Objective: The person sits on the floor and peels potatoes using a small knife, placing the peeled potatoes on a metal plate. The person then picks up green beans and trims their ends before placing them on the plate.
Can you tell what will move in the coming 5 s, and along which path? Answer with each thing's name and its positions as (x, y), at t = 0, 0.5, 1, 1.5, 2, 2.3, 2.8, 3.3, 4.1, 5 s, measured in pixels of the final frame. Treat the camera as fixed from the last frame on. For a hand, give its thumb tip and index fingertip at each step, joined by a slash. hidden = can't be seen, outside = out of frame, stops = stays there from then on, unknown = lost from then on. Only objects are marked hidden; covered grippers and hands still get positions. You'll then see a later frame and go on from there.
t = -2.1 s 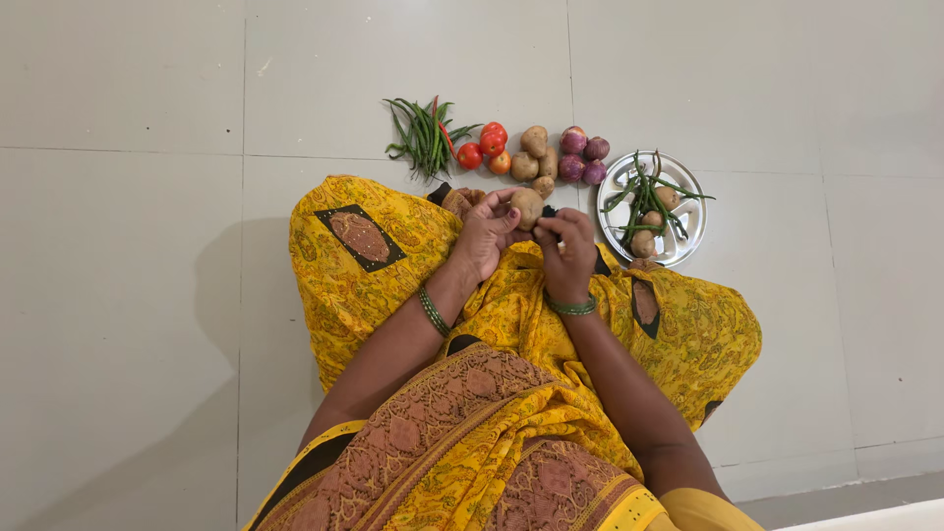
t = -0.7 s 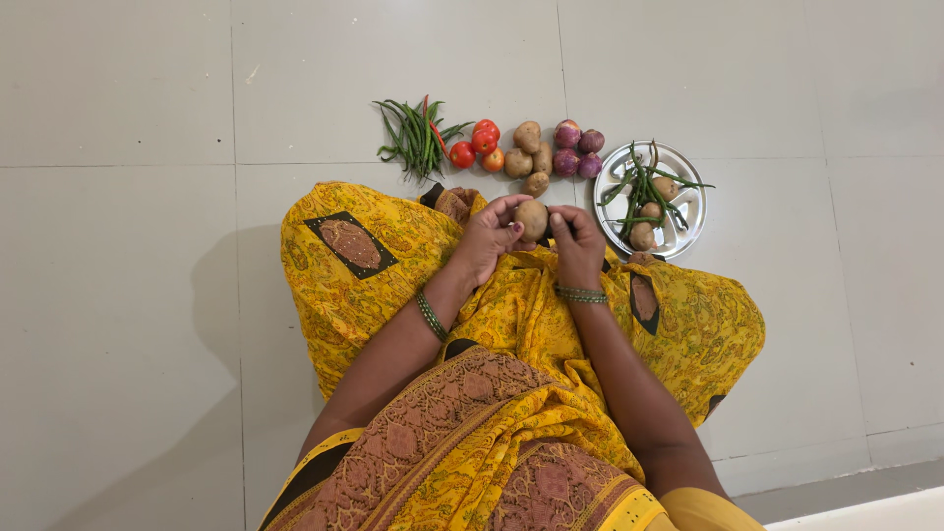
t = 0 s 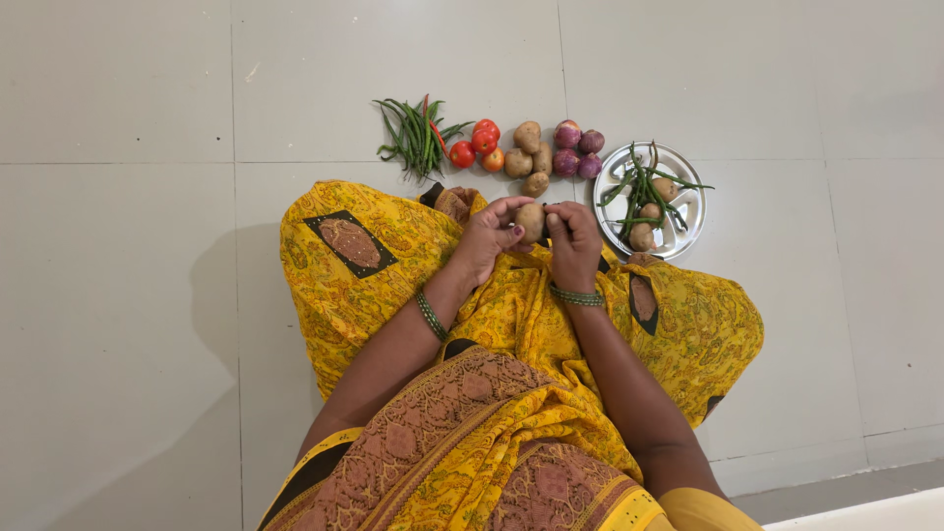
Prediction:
round brown potato: (529, 221) (524, 213) (528, 222) (528, 226) (516, 204) (514, 203) (513, 203) (512, 203) (525, 219) hidden
small black cloth: (546, 227) (536, 219) (546, 225) (539, 220) (532, 231) (529, 233) (539, 229) (528, 240) (534, 226) (524, 219)
left hand: (524, 228)/(532, 201) (522, 221)/(524, 194) (526, 227)/(529, 204) (526, 234)/(533, 206) (508, 206)/(508, 186) (508, 205)/(506, 186) (505, 205)/(504, 189) (506, 205)/(504, 189) (524, 227)/(525, 207) (522, 237)/(531, 208)
right hand: (550, 215)/(549, 211) (531, 230)/(536, 218) (551, 223)/(553, 216) (543, 221)/(544, 213) (535, 232)/(538, 224) (531, 234)/(532, 213) (541, 230)/(542, 213) (530, 238)/(529, 215) (535, 234)/(541, 222) (525, 231)/(527, 222)

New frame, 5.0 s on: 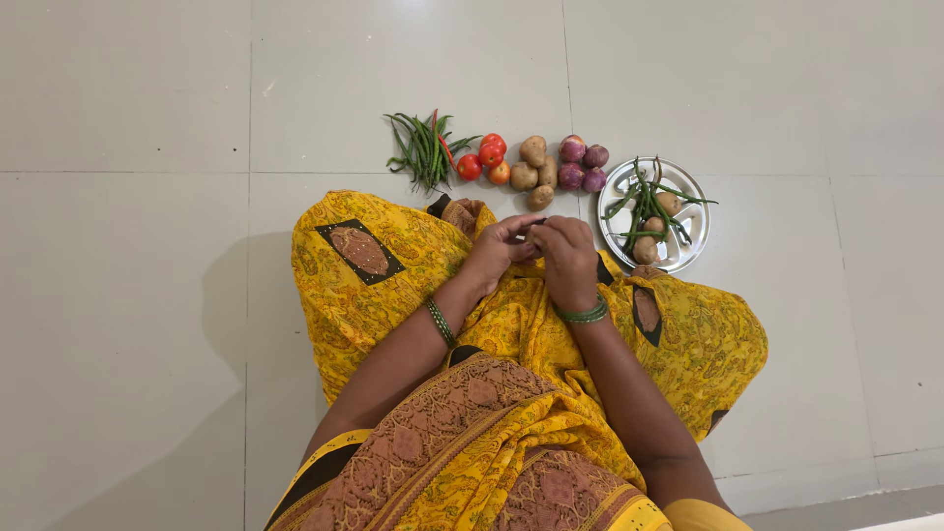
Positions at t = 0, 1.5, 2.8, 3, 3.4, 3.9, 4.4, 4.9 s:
small black cloth: (537, 226) (538, 222) (561, 225) (552, 233) (539, 227) (554, 227) (542, 225) (559, 229)
right hand: (538, 237)/(540, 229) (537, 244)/(532, 230) (559, 228)/(564, 211) (551, 233)/(552, 220) (549, 231)/(541, 218) (556, 228)/(556, 210) (553, 235)/(545, 216) (562, 227)/(558, 215)

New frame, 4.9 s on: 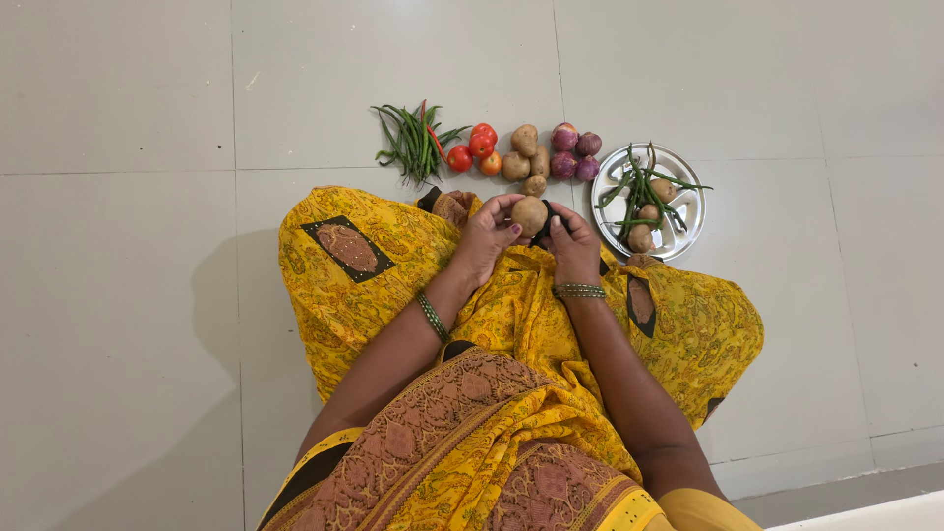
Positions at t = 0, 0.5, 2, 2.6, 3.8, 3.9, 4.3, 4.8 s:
small black cloth: (550, 221) (522, 218) (540, 221) (515, 216) (530, 216) (538, 221) (538, 230) (541, 221)
left hand: (523, 226)/(523, 200) (527, 240)/(532, 211) (526, 230)/(516, 202) (532, 234)/(532, 212) (533, 245)/(526, 213) (533, 245)/(527, 212) (531, 242)/(522, 209) (530, 236)/(525, 206)
right hand: (554, 219)/(550, 207) (537, 235)/(525, 214) (551, 220)/(541, 208) (528, 232)/(523, 210) (538, 217)/(534, 205) (547, 214)/(536, 206) (547, 220)/(534, 219) (538, 225)/(534, 210)

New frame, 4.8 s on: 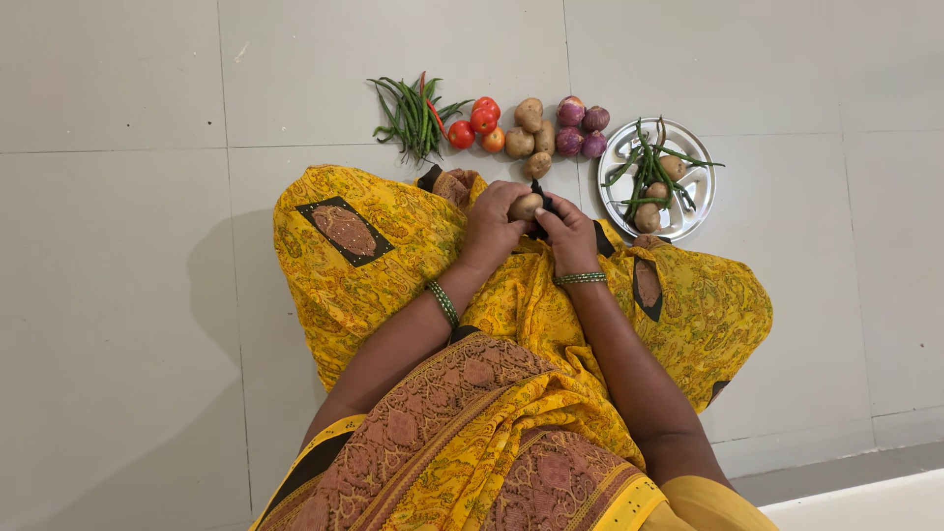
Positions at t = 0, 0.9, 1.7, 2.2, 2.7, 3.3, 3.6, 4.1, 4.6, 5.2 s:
left hand: (532, 222)/(526, 191) (535, 228)/(527, 194) (532, 236)/(525, 200) (529, 218)/(517, 187) (524, 208)/(521, 183) (526, 211)/(532, 183) (520, 205)/(525, 179) (520, 202)/(529, 178) (528, 216)/(533, 183) (525, 211)/(528, 182)
right hand: (540, 211)/(536, 196) (564, 205)/(569, 193) (547, 207)/(544, 196) (543, 211)/(543, 198) (550, 212)/(549, 202) (553, 207)/(546, 187) (532, 222)/(529, 202) (548, 208)/(550, 190) (545, 205)/(544, 190) (534, 215)/(537, 203)

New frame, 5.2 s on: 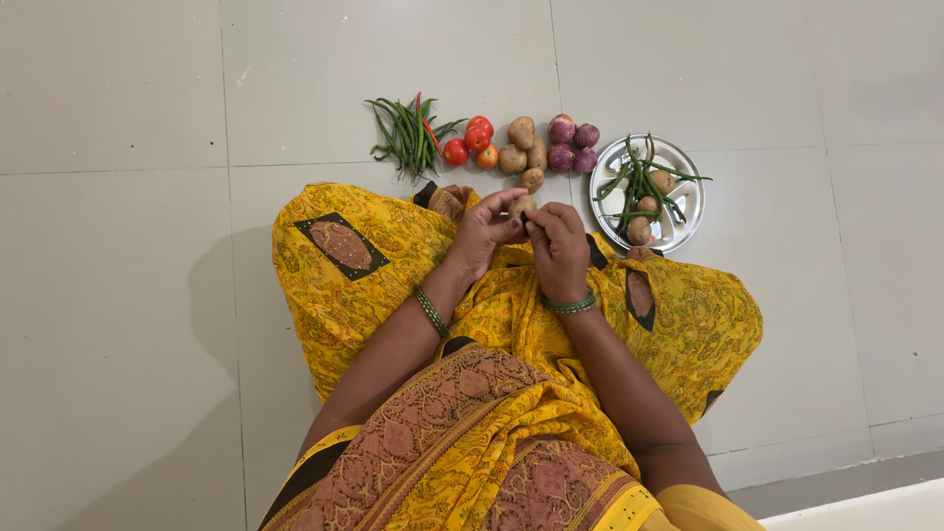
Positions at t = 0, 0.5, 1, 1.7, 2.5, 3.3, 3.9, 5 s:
small black cloth: (527, 223) (544, 225) (541, 226) (535, 224) (541, 225) (529, 211) (526, 216) (543, 239)
left hand: (522, 220)/(524, 191) (522, 219)/(524, 192) (533, 233)/(521, 204) (537, 243)/(528, 209) (538, 239)/(526, 214) (518, 209)/(520, 184) (515, 208)/(517, 189) (519, 223)/(524, 202)

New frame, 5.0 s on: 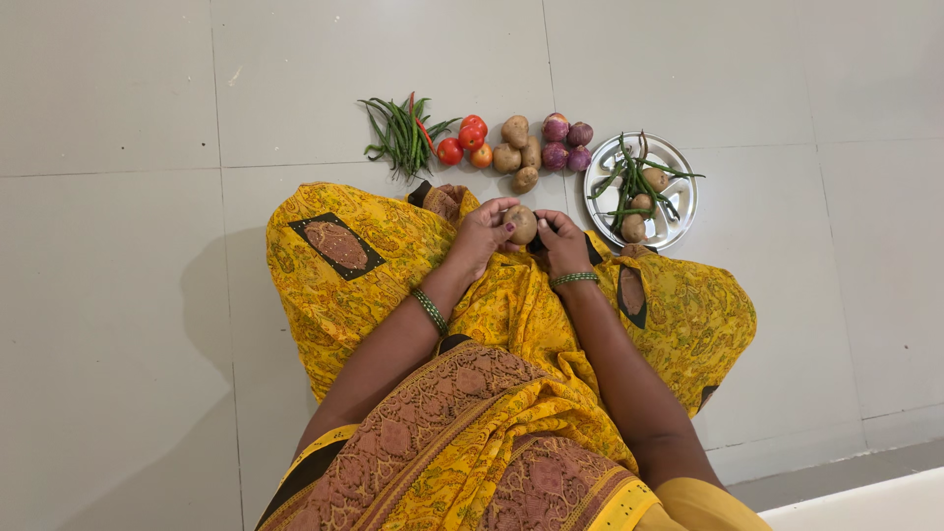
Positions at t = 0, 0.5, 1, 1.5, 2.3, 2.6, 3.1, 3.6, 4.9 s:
round brown potato: (519, 224) (516, 226) (536, 172) (523, 146) (520, 157) stops
small black cloth: (538, 237) (537, 228) (554, 168) (537, 142) (551, 150) (546, 154) (601, 144) (645, 201) (572, 237)
left hand: (515, 222)/(519, 201) (508, 225)/(511, 213) (505, 226)/(500, 210) (507, 226)/(507, 214) (513, 230)/(511, 218) (512, 230)/(511, 218) (511, 233)/(510, 222) (506, 235)/(502, 225) (499, 206)/(505, 216)
right hand: (540, 218)/(534, 214) (512, 227)/(516, 216) (523, 181)/(551, 161) (513, 163)/(532, 133) (528, 155)/(548, 131) (529, 161)/(547, 138) (598, 149)/(602, 132) (646, 200)/(648, 190) (551, 221)/(561, 205)

